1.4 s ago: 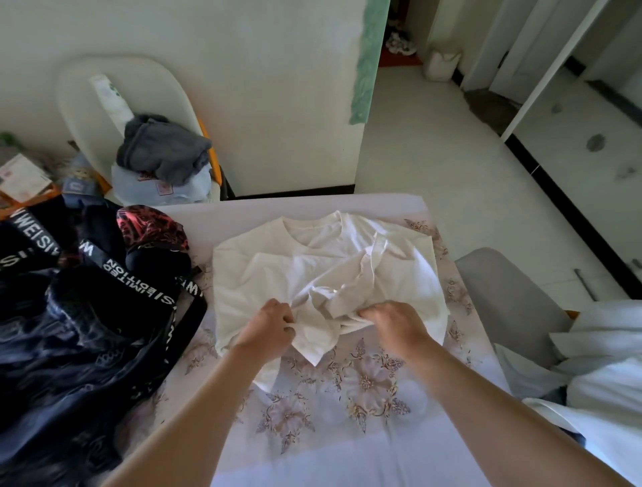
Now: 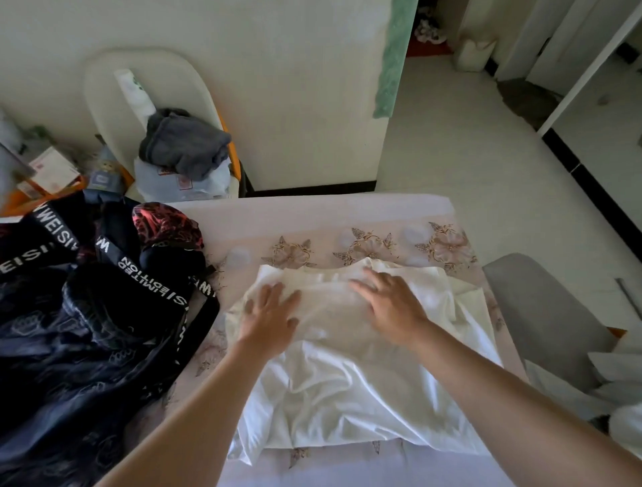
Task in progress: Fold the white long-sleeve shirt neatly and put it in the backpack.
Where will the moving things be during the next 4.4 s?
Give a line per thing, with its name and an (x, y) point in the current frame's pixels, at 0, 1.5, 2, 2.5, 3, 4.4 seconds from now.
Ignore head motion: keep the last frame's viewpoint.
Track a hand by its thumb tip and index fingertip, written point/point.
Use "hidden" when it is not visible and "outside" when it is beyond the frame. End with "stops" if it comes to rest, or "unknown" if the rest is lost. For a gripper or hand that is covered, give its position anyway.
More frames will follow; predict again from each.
plain white shirt: (356, 362) (346, 372) (347, 381) (349, 369) (349, 358) (361, 364)
left hand: (292, 313)/(295, 287) (275, 475)/(274, 444) (323, 445)/(307, 435) (428, 324)/(428, 304) (432, 320)/(422, 286) (437, 338)/(446, 326)
right hand: (377, 308)/(355, 282) (388, 457)/(376, 428) (430, 414)/(415, 401) (463, 310)/(462, 317) (493, 299)/(491, 296) (472, 385)/(459, 353)

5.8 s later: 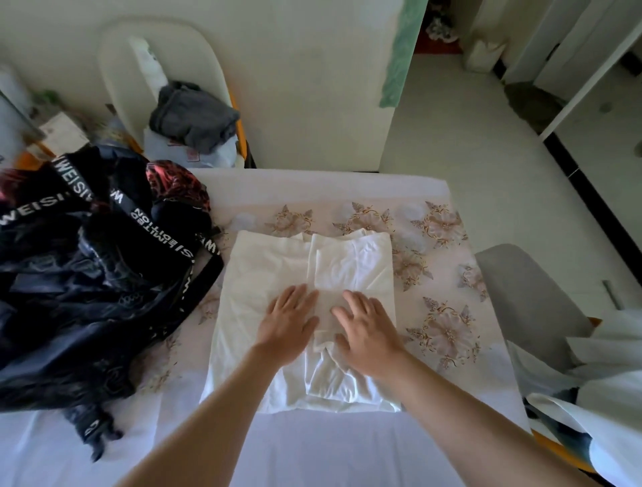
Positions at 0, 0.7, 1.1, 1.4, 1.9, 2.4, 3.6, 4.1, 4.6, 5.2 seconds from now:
plain white shirt: (309, 316) (303, 320) (317, 329) (348, 316) (356, 320) (359, 320) (357, 313) (362, 300) (361, 288) (358, 310)
left hand: (316, 315)/(313, 286) (234, 346)/(221, 331) (280, 332)/(284, 328) (377, 357)/(367, 361) (343, 317)/(351, 299) (364, 371)/(351, 300) (337, 362)/(339, 347) (340, 303)/(329, 298) (347, 345)/(357, 301) (341, 328)/(334, 301)
right hand: (338, 334)/(338, 315) (248, 293)/(224, 285) (327, 271)/(316, 272) (401, 292)/(384, 282) (377, 303)/(379, 280) (367, 289)/(360, 264) (383, 409)/(370, 358) (392, 319)/(403, 327) (392, 305)/(390, 287) (382, 320)/(385, 295)

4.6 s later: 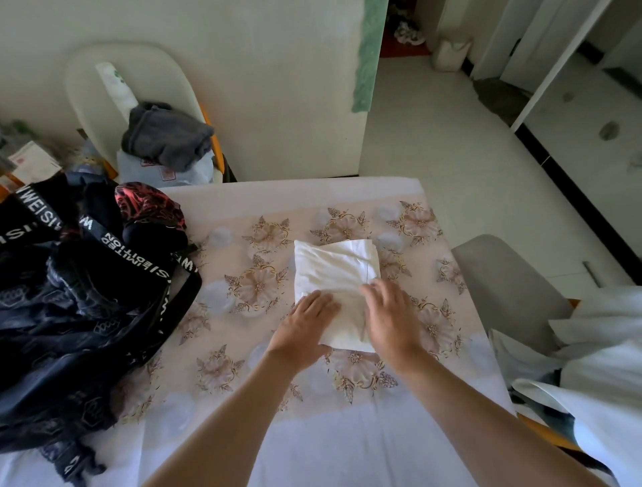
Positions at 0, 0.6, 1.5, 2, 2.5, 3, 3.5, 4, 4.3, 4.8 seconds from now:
plain white shirt: (338, 292) (336, 314) (324, 300) (305, 317) (198, 373) (183, 390) (183, 390) (199, 390) (207, 397) (204, 389)
black patterned backpack: (85, 306) (85, 306) (85, 306) (85, 306) (85, 306) (69, 308) (97, 295) (93, 289) (90, 293) (90, 293)
left hand: (330, 351)/(336, 305) (320, 335)/(313, 308) (289, 276)/(280, 269) (290, 288)/(275, 281) (193, 333)/(204, 317) (99, 340)/(106, 328) (123, 323)/(130, 302) (147, 352)/(150, 352) (191, 371)/(176, 373) (181, 394)/(178, 330)
right hand: (370, 306)/(366, 288) (360, 322)/(363, 297) (331, 276)/(327, 264) (297, 322)/(306, 272) (195, 388)/(198, 325) (144, 340)/(138, 311) (168, 285)/(146, 295) (167, 383)/(188, 344) (172, 397)/(190, 348) (188, 408)/(183, 335)

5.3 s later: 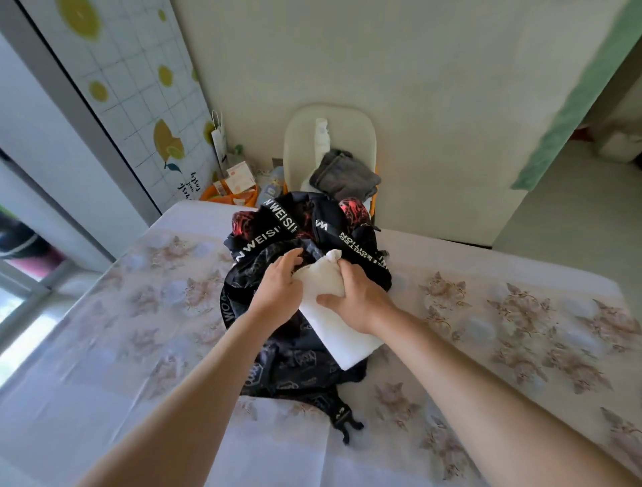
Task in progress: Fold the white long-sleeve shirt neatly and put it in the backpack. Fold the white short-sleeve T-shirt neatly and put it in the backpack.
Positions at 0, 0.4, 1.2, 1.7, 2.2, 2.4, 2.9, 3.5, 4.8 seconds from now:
plain white shirt: (334, 313) (318, 318) (277, 269) (268, 265) (293, 245) (300, 248) (284, 253) (284, 253) hidden
black patterned backpack: (296, 296) (301, 300) (309, 303) (314, 303) (320, 300) (321, 304) (318, 313) (277, 281) (277, 281)
left hand: (293, 282)/(302, 248) (281, 279)/(292, 264) (272, 203)/(271, 213) (268, 199)/(270, 209) (265, 190)/(270, 198) (265, 197)/(270, 205) (287, 229)/(303, 222) (499, 267)/(499, 262) outside
right hand: (316, 294)/(334, 261) (305, 298)/(315, 270) (298, 275)/(312, 260) (279, 279)/(270, 253) (281, 263)/(282, 246) (271, 269)/(270, 256) (315, 245)/(318, 213) (512, 299)/(507, 279) outside

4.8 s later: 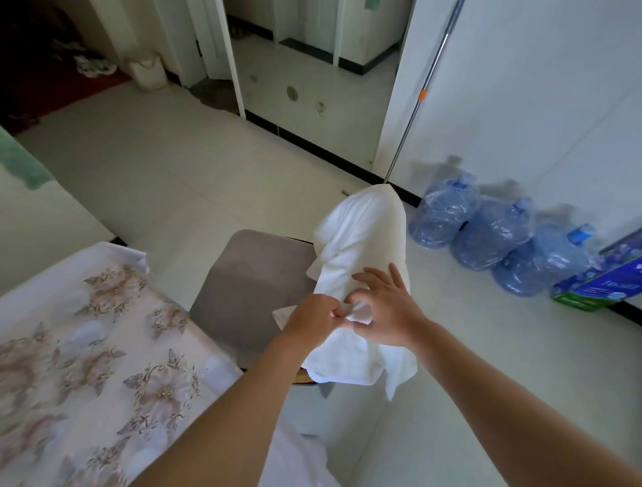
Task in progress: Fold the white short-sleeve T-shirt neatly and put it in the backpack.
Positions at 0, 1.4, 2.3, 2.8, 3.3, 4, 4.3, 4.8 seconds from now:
white T-shirt with black letter logo: (359, 276) (8, 398) outside (91, 418) outside outside outside outside
left hand: (349, 320)/(339, 319) outside/(50, 246) outside (141, 375)/(141, 342) (11, 408)/(26, 378) outside outside outside
right hand: (347, 321)/(349, 304) (151, 233)/(158, 223) (83, 459)/(83, 396) (199, 342)/(164, 318) (88, 347)/(101, 343) (48, 455)/(26, 431) outside/(41, 476) outside

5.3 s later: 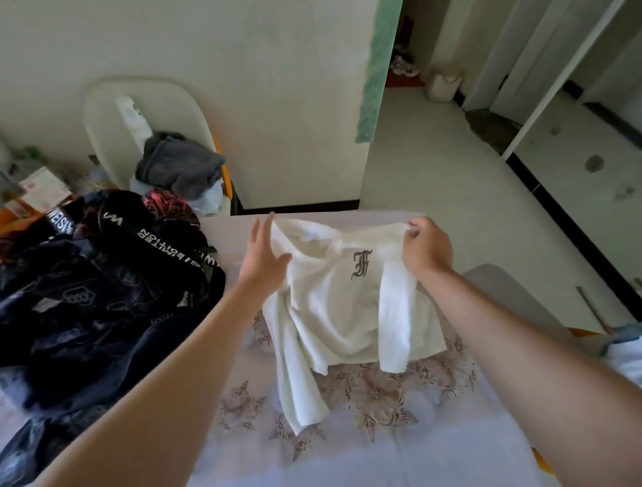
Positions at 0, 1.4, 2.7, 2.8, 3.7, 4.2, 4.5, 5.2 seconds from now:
white T-shirt with black letter logo: (346, 301) (323, 288) (332, 305) (328, 314) (331, 350) (343, 343) (341, 337) (335, 334)
left hand: (287, 251)/(273, 213) (301, 326)/(310, 316) (316, 351)/(318, 359) (304, 371)/(302, 382) (404, 342)/(389, 302) (341, 275)/(349, 260) (316, 271)/(317, 270) (365, 316)/(368, 304)
right hand: (414, 231)/(414, 223) (361, 336)/(353, 335) (379, 363)/(363, 362) (371, 382)/(352, 372) (429, 304)/(418, 279) (404, 274)/(394, 270) (396, 264)/(401, 264) (417, 321)/(417, 309)

